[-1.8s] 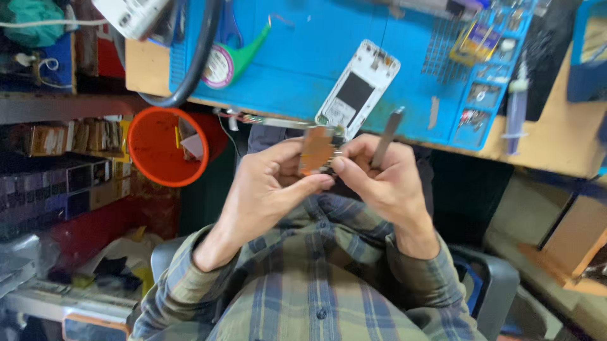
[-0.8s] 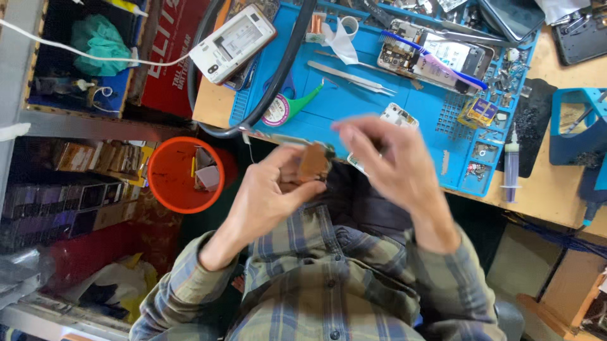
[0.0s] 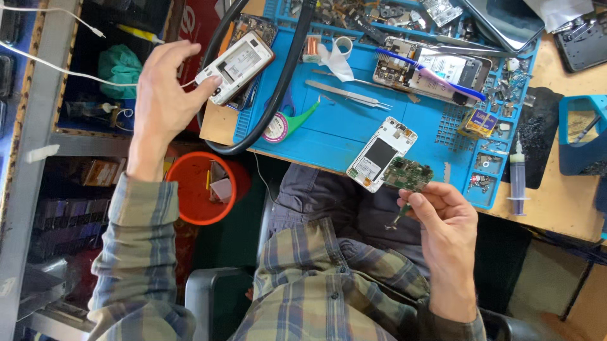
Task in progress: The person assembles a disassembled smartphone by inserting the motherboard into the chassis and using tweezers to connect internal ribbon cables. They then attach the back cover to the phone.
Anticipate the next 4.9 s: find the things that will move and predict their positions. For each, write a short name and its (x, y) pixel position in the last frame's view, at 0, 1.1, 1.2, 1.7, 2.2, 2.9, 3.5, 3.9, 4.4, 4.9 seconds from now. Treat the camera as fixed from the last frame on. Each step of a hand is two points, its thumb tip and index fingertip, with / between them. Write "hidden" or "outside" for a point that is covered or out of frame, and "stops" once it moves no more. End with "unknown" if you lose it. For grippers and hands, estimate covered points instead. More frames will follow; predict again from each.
green smartphone motherboard: (408, 176) (443, 159) (423, 158) (425, 159) (438, 164) (425, 158) (389, 156) (392, 155) (391, 149) (393, 149)
white smartphone chassis: (382, 154) (391, 152) (392, 152) (388, 165) (395, 165) (393, 161) (388, 165) stops
left hand: (216, 80)/(198, 46) (366, 179)/(366, 187) (367, 179)/(366, 188) (362, 184)/(363, 187) (368, 157)/(384, 146) (372, 159)/(377, 147) (362, 158)/(365, 149) (367, 159)/(366, 150) stops
right hand: (415, 197)/(422, 188) (442, 183)/(448, 175) (425, 177)/(441, 157) (425, 181)/(447, 159) (437, 185)/(463, 162) (427, 180)/(450, 157) (392, 176)/(408, 151) (390, 170)/(412, 148) (393, 163)/(411, 143) (398, 162)/(415, 139)

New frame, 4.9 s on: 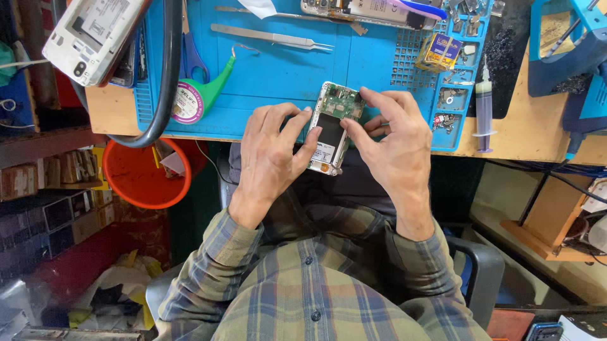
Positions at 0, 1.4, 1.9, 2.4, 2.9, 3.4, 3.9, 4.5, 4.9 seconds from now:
green smartphone motherboard: (341, 104) (373, 130) (372, 183) (368, 191) (382, 184) (382, 186) (374, 193) (378, 182) (372, 187)
white smartphone chassis: (332, 131) (358, 155) (365, 187) (364, 195) (369, 209) (367, 208) (363, 217) (365, 204) (360, 194)
left hand: (316, 126)/(310, 112) (336, 189)/(337, 186) (364, 199)/(354, 169) (353, 195)/(350, 174) (346, 196)/(355, 174) (348, 195)/(350, 176) (345, 204)/(343, 188) (345, 193)/(337, 184) (342, 183)/(342, 179)
right hand: (349, 120)/(366, 88) (369, 138)/(376, 117) (365, 194)/(374, 171) (361, 200)/(371, 183) (382, 190)/(390, 172) (380, 192)/(389, 172) (374, 199)/(380, 178) (372, 194)/(383, 174) (363, 197)/(381, 181)

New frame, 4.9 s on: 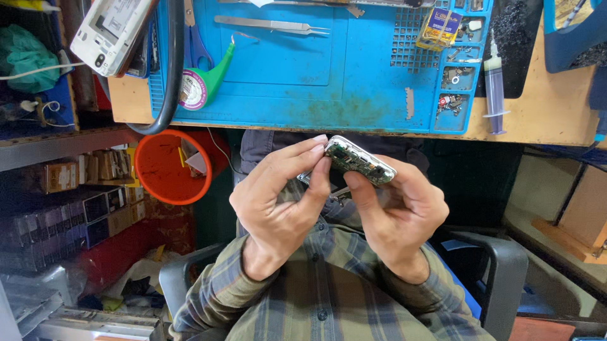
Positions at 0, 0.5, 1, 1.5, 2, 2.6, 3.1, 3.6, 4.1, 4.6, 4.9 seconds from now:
green smartphone motherboard: (358, 164) (357, 158) (356, 160) (340, 167) (337, 158) (333, 176) (332, 179) (325, 175) (330, 178) (333, 181) (331, 183)
white smartphone chassis: (347, 170) (340, 180) (340, 182) (333, 187) (331, 184) (318, 200) (317, 203) stops
left hand: (325, 157)/(323, 152) (318, 158)/(320, 153) (322, 158)/(316, 155) (319, 182)/(308, 171) (329, 176)/(324, 157) (323, 192)/(325, 165) (325, 196)/(328, 170) (318, 188)/(321, 164) (319, 191)/(322, 167) (323, 197)/(327, 175) (321, 198)/(324, 175)
right hand: (353, 176)/(372, 161) (359, 167)/(364, 153) (355, 170)/(361, 155) (342, 180)/(346, 159) (341, 171)/(344, 148) (355, 167)/(353, 157) (351, 166)/(353, 162) (337, 184)/(349, 165) (357, 167)/(353, 161) (351, 172)/(353, 170) (352, 174)/(354, 174)

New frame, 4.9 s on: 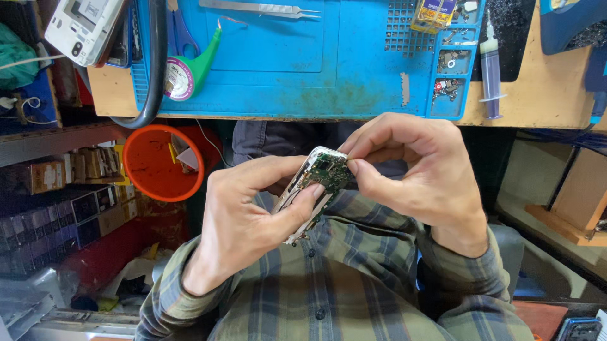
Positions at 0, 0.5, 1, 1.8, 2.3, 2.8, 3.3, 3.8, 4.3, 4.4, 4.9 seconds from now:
green smartphone motherboard: (328, 172) (325, 175) (327, 180) (323, 173) (323, 168) (325, 166) (327, 170) (324, 173) (318, 169) (314, 168) (286, 147)
white smartphone chassis: (310, 194) (308, 198) (306, 200) (304, 199) (311, 193) (312, 183) (307, 181) (302, 184) (298, 188) (296, 188) (279, 171)
left hand: (318, 188)/(321, 164) (316, 189)/(318, 166) (315, 194)/(319, 171) (313, 187)/(317, 163) (316, 184)/(314, 162) (320, 181)/(316, 161) (314, 180)/(320, 151) (310, 186)/(316, 156) (307, 180)/(310, 153) (304, 177)/(307, 151) (277, 153)/(283, 132)
right hand: (349, 163)/(351, 163) (352, 164)/(346, 165) (351, 173)/(353, 171) (349, 169)/(349, 161) (355, 164)/(351, 161) (347, 164)/(347, 160) (354, 165)/(354, 157) (345, 166)/(349, 157) (348, 165)/(346, 161) (347, 169)/(342, 166) (328, 77)/(322, 63)

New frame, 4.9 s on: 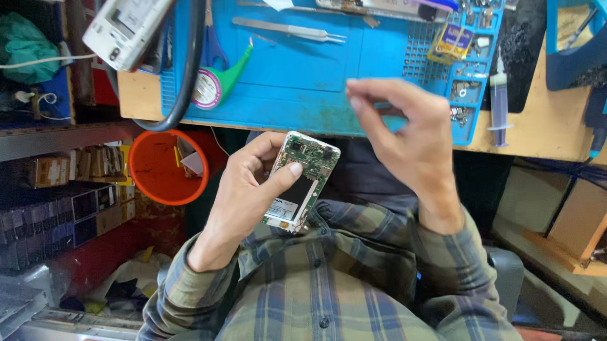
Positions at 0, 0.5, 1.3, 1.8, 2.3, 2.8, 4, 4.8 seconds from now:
green smartphone motherboard: (308, 160) (290, 163) (333, 179) (333, 183) (332, 183) (330, 177) stops
white smartphone chassis: (300, 183) (288, 190) (331, 208) (332, 198) (331, 199) (326, 197) (325, 185) (325, 186)
metal tweezers: (288, 29) (301, 40) (436, 170) (443, 170) (442, 172) (431, 213) stops
left hand: (299, 166)/(305, 147) (293, 175)/(287, 130) (344, 188)/(341, 165) (347, 191)/(341, 161) (346, 192)/(342, 160) (342, 179)/(340, 163) (340, 182)/(342, 165) (337, 182)/(340, 169)
right hand: (354, 99)/(349, 87) (327, 51)/(313, 31) (392, 185)/(401, 164) (394, 174)/(404, 167) (396, 178)/(406, 169) (375, 193)/(406, 184) (361, 184)/(381, 176) (359, 184)/(379, 176)

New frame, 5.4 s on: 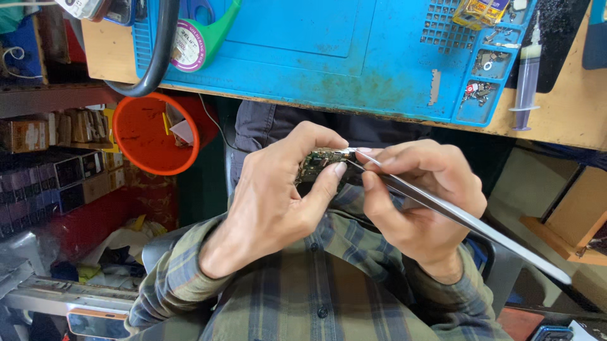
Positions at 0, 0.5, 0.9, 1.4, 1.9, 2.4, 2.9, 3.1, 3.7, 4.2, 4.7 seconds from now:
green smartphone motherboard: (322, 166) (324, 167) (322, 167) (320, 162) (316, 157) (307, 115) (323, 105) (323, 105) (314, 97) (304, 84) (293, 90)
white smartphone chassis: (321, 175) (322, 177) (321, 182) (321, 185) (319, 172) (315, 147) (324, 136) (324, 136) (317, 129) (310, 122) (304, 120)
metal tweezers: (453, 213) (453, 218) (435, 225) (414, 230) (411, 218) (412, 179) (415, 175) (413, 175) (412, 179) (430, 176) (428, 188)
left hand: (338, 167)/(342, 148) (340, 167)/(344, 149) (339, 168)/(342, 150) (339, 166)/(336, 150) (334, 161)/(332, 148) (301, 116)/(294, 90) (339, 159)/(328, 113) (340, 163)/(328, 114) (350, 166)/(354, 134) (346, 157)/(346, 125) (352, 153)/(349, 128)
right hand: (366, 170)/(389, 164) (365, 170)/(388, 166) (360, 172)/(381, 170) (349, 170)/(360, 170) (342, 172)/(350, 169) (362, 182)/(368, 147) (363, 176)/(376, 140) (362, 177)/(376, 140) (367, 166)/(371, 141) (374, 175)/(397, 147) (367, 177)/(405, 164)

